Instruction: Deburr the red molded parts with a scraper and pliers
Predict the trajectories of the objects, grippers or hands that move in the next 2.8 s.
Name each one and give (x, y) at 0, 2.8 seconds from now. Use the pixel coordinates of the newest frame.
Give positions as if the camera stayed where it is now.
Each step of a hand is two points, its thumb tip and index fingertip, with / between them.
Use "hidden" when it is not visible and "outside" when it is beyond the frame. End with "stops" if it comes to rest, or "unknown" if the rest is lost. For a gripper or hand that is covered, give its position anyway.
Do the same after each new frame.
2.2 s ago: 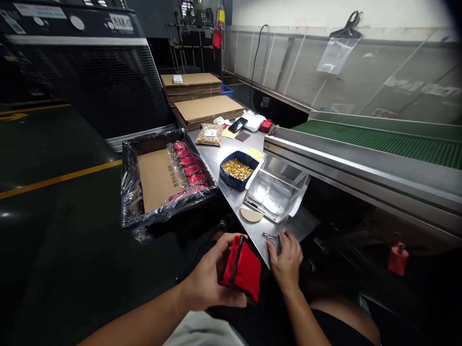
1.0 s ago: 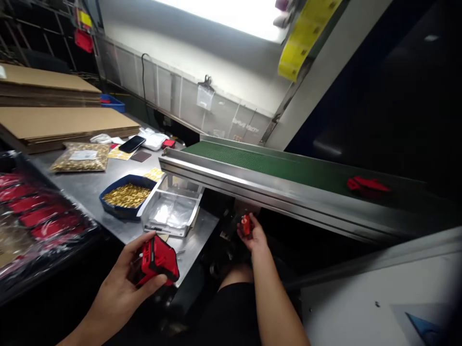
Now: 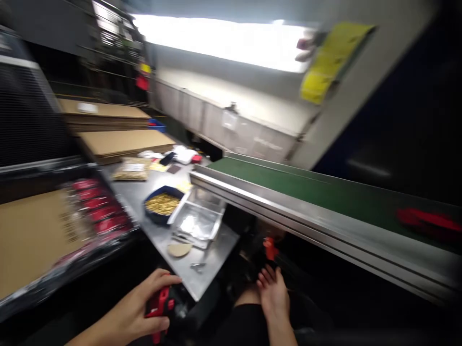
red and black molded case: (159, 309) outside
left hand: (159, 322)/(175, 283) (112, 324)/outside

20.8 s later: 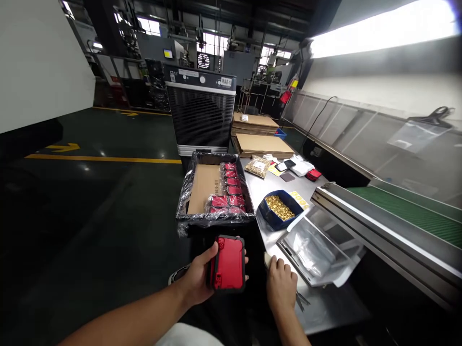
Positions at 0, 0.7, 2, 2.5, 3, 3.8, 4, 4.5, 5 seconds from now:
red and black molded case: (230, 263) (247, 289) (253, 288) (253, 287) (253, 285) (256, 291) (261, 284) (265, 308) (264, 312)
beige half-round scraper: (269, 259) (273, 330) (318, 314) (288, 315) (282, 311) (286, 258) (287, 259) (295, 265) (295, 265)
left hand: (218, 242)/(240, 244) (242, 254)/(258, 258) (245, 247)/(270, 259) (248, 253)/(263, 255) (247, 252)/(259, 253) (256, 287)/(265, 257) (271, 318)/(272, 257) outside/(293, 286) outside/(290, 294)
right hand: (274, 265)/(268, 255) (259, 315)/(258, 300) (302, 300)/(309, 301) (274, 310)/(272, 292) (269, 300)/(267, 284) (287, 266)/(292, 256) (287, 265)/(286, 258) (286, 312)/(282, 286) (303, 287)/(294, 287)

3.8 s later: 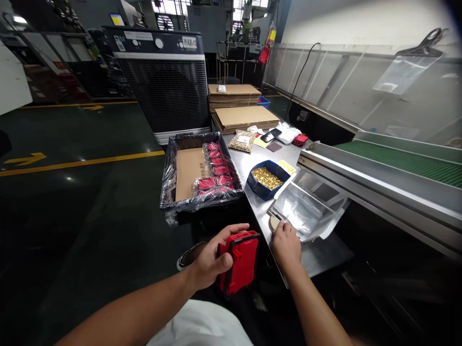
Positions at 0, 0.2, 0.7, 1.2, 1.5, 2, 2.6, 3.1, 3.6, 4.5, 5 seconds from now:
red and black molded case: (240, 261) (244, 255) (252, 276) (254, 281) (251, 272) (249, 269) (256, 280) (265, 315) (266, 316) stops
small metal clippers: (291, 255) (291, 255) (291, 255) (290, 254) (289, 254) (297, 261) (305, 292) (317, 309) (313, 306) (313, 313) (313, 313)
left hand: (230, 261)/(247, 228) (249, 287)/(252, 227) (259, 320)/(272, 251) (260, 327)/(271, 258) (263, 313)/(267, 247) (272, 297)/(262, 246) (266, 322)/(271, 251) (254, 335)/(291, 288) (254, 334)/(293, 287) (252, 333)/(297, 291) (251, 334)/(298, 293)
right hand: (277, 230)/(281, 221) (274, 231)/(274, 224) (266, 275)/(265, 252) (289, 247)/(282, 248) (290, 256)/(290, 252) (303, 267)/(295, 256) (308, 301)/(309, 283) (324, 316)/(320, 300) (321, 316)/(318, 300) (313, 332)/(317, 307) (310, 329)/(310, 306)

